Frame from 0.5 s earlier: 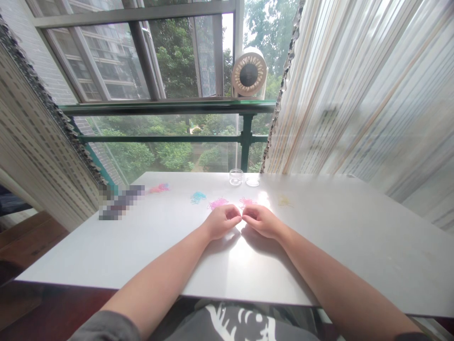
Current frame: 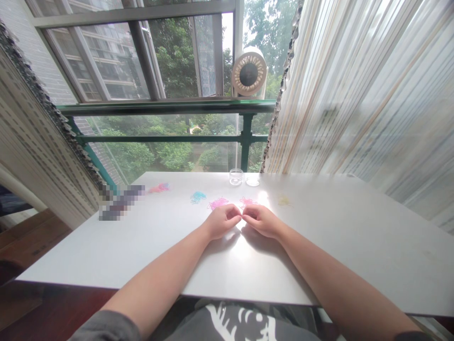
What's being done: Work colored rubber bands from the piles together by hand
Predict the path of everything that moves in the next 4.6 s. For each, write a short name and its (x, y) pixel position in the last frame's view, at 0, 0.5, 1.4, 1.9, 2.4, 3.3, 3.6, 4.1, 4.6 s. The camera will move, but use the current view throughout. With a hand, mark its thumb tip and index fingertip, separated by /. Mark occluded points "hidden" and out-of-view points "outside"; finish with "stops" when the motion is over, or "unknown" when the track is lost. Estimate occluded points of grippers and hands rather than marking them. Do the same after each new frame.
small yellow rubber band: (242, 215) (242, 215) (241, 215) (241, 215) (243, 212) (257, 200) (284, 197) (286, 197) hidden
right hand: (245, 218)/(247, 223) (245, 220)/(246, 222) (244, 221)/(245, 223) (245, 219)/(246, 221) (247, 215)/(245, 217) (262, 205)/(258, 207) (288, 198)/(284, 200) (291, 199)/(286, 198) (294, 201)/(286, 196)

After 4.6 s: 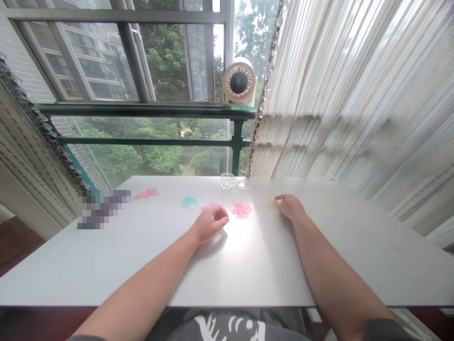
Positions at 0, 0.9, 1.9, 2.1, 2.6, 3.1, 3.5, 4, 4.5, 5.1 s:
small yellow rubber band: hidden hidden hidden hidden hidden (162, 199) (176, 199) (231, 212) (231, 220) (232, 222)
right hand: (283, 205)/(276, 200) (264, 198)/(263, 203) (236, 226)/(243, 232) (236, 226)/(243, 232) (236, 227)/(243, 232) (236, 226)/(243, 232) (236, 227)/(242, 232) (236, 227)/(240, 230) (232, 225)/(234, 224) (235, 224)/(236, 225)

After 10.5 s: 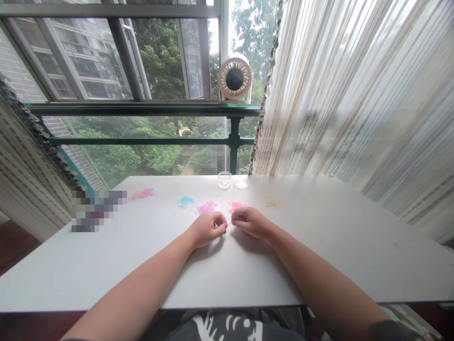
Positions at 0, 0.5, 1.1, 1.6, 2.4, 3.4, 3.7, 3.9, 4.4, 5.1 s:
small yellow rubber band: (231, 222) (273, 195) (275, 196) (276, 196) hidden hidden hidden hidden hidden hidden
left hand: (225, 227)/(226, 229) (225, 224)/(226, 225) (226, 223)/(227, 225) (226, 223)/(227, 225) (225, 223)/(227, 226) (226, 224)/(226, 227) (226, 225)/(227, 227) (226, 225)/(227, 227) (225, 226)/(227, 227) (161, 198)/(159, 195)
right hand: (234, 223)/(233, 225) (277, 198)/(274, 199) (279, 199)/(275, 200) (283, 199)/(276, 197) (282, 194)/(276, 191) (281, 191)/(277, 189) (275, 194)/(273, 195) (279, 190)/(277, 191) (263, 194)/(264, 199) (226, 231)/(238, 233)

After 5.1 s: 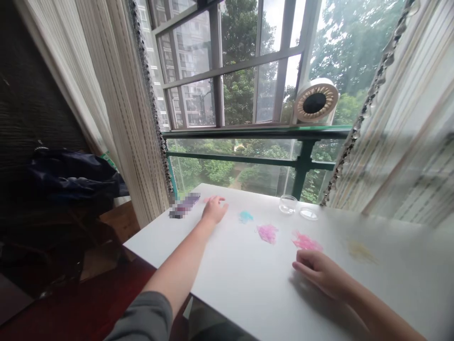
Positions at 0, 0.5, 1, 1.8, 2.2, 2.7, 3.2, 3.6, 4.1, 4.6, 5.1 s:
small pink rubber band: hidden hidden hidden (219, 209) (223, 216) (245, 218) (300, 249) stops
left hand: (227, 207)/(225, 203) (212, 208)/(207, 204) unknown
right hand: (294, 264)/(309, 273) (294, 263)/(310, 272) (294, 262)/(310, 272) (295, 263)/(310, 272) (296, 263)/(309, 272) (298, 268)/(313, 274) (299, 264)/(307, 268) (298, 259)/(306, 262) stops

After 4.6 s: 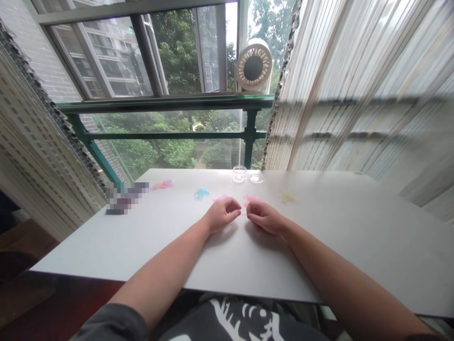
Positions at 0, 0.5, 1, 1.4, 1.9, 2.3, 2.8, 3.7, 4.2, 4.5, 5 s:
small pink rubber band: (244, 210) (245, 213) (245, 212) (245, 212) (245, 213) (245, 213) (261, 202) (259, 202) (261, 201) (262, 200) hidden
right hand: (247, 217)/(251, 218) (247, 218)/(251, 217) (248, 217)/(251, 217) (247, 217)/(252, 217) (248, 218)/(251, 217) (248, 218)/(251, 218) (264, 208)/(263, 209) (263, 204)/(260, 205) (265, 202)/(262, 203) (266, 202)/(262, 203) (266, 203)/(261, 198)

